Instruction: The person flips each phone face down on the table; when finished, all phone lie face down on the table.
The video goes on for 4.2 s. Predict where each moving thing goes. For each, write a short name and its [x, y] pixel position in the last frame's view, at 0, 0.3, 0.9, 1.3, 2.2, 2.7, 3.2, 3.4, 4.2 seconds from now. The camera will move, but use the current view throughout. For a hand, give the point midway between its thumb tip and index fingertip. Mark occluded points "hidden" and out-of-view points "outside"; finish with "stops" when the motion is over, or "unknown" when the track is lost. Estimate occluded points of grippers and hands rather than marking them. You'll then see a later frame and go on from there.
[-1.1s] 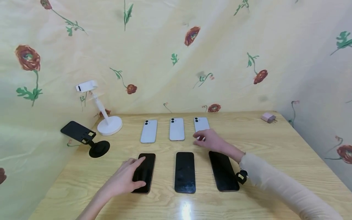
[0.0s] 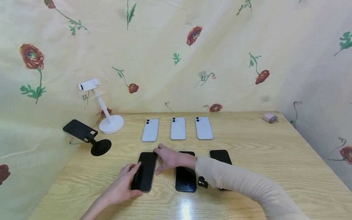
pink phone: [145, 172] [145, 172] [145, 172] [145, 172] [144, 170] [143, 169] [142, 168] [141, 167] [136, 168]
left hand: [148, 177] [149, 177] [149, 178] [149, 179] [148, 179] [147, 177] [145, 176] [144, 176] [140, 170]
right hand: [159, 163] [159, 163] [159, 164] [158, 163] [156, 160] [154, 159] [150, 158] [149, 157] [142, 158]

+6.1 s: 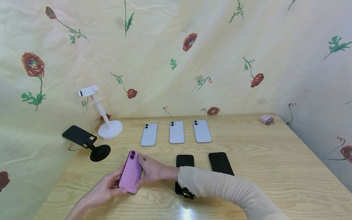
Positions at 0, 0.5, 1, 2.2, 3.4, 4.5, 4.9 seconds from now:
left hand: [133, 174] [132, 178] [133, 180] [134, 182] [185, 178] [194, 181] [193, 181]
right hand: [141, 170] [142, 171] [142, 172] [144, 174] [200, 167] [198, 169] [198, 170]

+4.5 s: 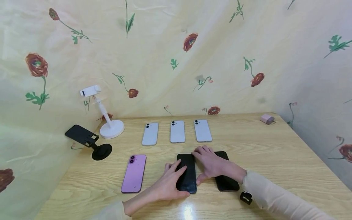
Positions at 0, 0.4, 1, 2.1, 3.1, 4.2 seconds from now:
blue phone: [186, 174] [186, 174] [186, 172] [183, 169] [180, 167] [176, 168]
left hand: [194, 180] [193, 180] [193, 178] [192, 175] [185, 173] [180, 173]
right hand: [199, 168] [198, 169] [197, 166] [193, 162] [185, 161] [180, 164]

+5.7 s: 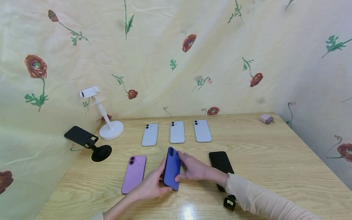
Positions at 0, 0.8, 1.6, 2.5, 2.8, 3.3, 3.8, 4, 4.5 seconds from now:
left hand: [175, 172] [175, 173] [174, 177] [172, 178] [172, 179] [171, 178] [189, 175] [201, 175] [224, 178]
right hand: [181, 165] [181, 166] [181, 167] [181, 167] [181, 167] [186, 167] [218, 157] [229, 156] [239, 164]

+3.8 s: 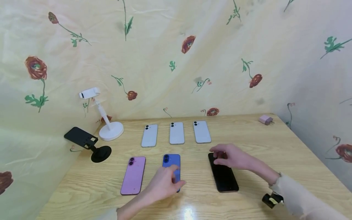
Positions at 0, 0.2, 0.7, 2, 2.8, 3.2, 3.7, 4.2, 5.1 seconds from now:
pink phone: [223, 172] [223, 172] [223, 172] [223, 172] [224, 172] [223, 171] [223, 170] [221, 168] [218, 166]
left hand: [188, 176] [200, 176] [223, 178] [232, 180] [232, 182] [232, 181] [234, 179] [233, 177] [229, 174]
right hand: [217, 157] [228, 156] [238, 164] [236, 168] [236, 169] [236, 168] [236, 166] [233, 162] [227, 160]

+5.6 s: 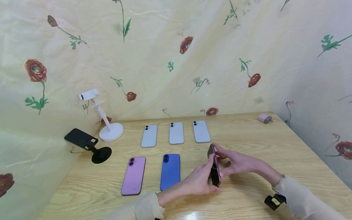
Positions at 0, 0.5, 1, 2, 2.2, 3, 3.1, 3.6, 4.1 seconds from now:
pink phone: [215, 166] [213, 166] [212, 166] [210, 166] [209, 166] [207, 168] [207, 169] stops
left hand: [225, 171] [222, 170] [220, 169] [218, 169] [217, 168] [212, 169] [212, 169] [210, 173] [208, 175]
right hand: [222, 158] [219, 157] [217, 159] [215, 161] [215, 162] [213, 164] stops

